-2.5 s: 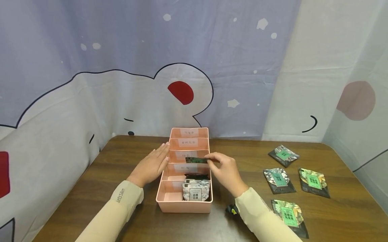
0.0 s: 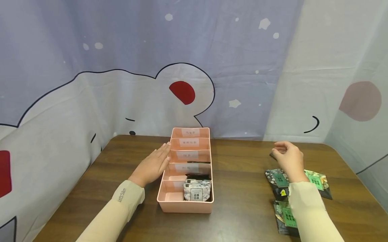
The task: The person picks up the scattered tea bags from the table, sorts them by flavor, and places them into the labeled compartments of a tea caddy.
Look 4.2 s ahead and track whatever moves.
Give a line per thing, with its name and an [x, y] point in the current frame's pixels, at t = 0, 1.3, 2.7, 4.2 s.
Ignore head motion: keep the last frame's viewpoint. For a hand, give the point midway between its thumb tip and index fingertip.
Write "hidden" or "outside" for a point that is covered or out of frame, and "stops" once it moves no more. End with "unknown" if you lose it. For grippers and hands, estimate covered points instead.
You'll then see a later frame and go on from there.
dark tea bag with green label: [276, 154] [284, 156] [279, 151] [238, 140]
right hand: [270, 146] [293, 157] [284, 153] [244, 141]

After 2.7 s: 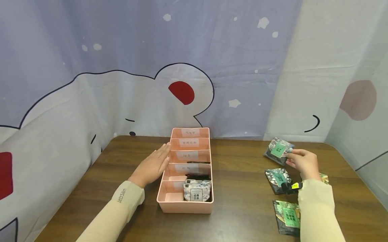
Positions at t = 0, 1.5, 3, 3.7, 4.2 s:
dark tea bag with green label: [279, 151] [236, 139] [200, 149] [199, 159] [198, 161]
right hand: [284, 153] [243, 141] [209, 150] [208, 157] [207, 159]

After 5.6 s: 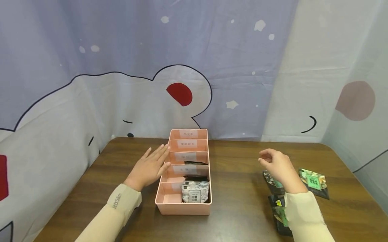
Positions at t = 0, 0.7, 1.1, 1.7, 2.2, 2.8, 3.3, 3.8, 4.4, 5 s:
white-patterned black tea bag with teal label: [274, 181] [274, 181] [278, 180] [276, 180] [274, 179] [270, 175] [262, 169] [253, 161] [242, 156] [233, 146]
right hand: [256, 157] [277, 169] [278, 178] [279, 178] [274, 176] [273, 166] [267, 162] [259, 158] [250, 153] [241, 145]

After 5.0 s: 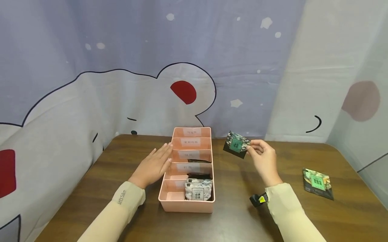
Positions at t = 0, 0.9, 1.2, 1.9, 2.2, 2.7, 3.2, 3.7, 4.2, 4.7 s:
white-patterned black tea bag with teal label: [236, 145] [212, 133] [205, 133] [198, 142] [199, 144] stops
right hand: [244, 144] [222, 133] [214, 132] [207, 139] [208, 142] [208, 147] [210, 148] [223, 152] [240, 163] [256, 189]

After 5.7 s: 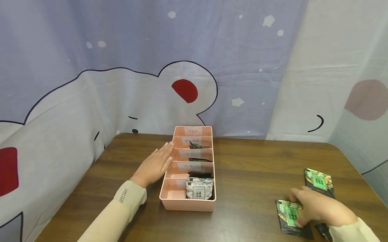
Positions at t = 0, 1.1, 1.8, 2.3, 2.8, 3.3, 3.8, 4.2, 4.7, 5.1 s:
yellow-patterned black tea bag with green label: hidden [293, 220] [276, 204] [266, 192] [255, 176] [244, 160] [233, 144] [223, 133] [211, 126] [203, 125]

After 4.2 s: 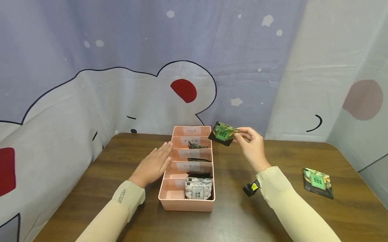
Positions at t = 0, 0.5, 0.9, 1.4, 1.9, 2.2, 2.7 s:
yellow-patterned black tea bag with green label: [222, 133] [210, 126] [202, 125] [200, 131] [200, 135] stops
right hand: [233, 132] [220, 124] [211, 124] [207, 129] [209, 132] [209, 133] [219, 135]

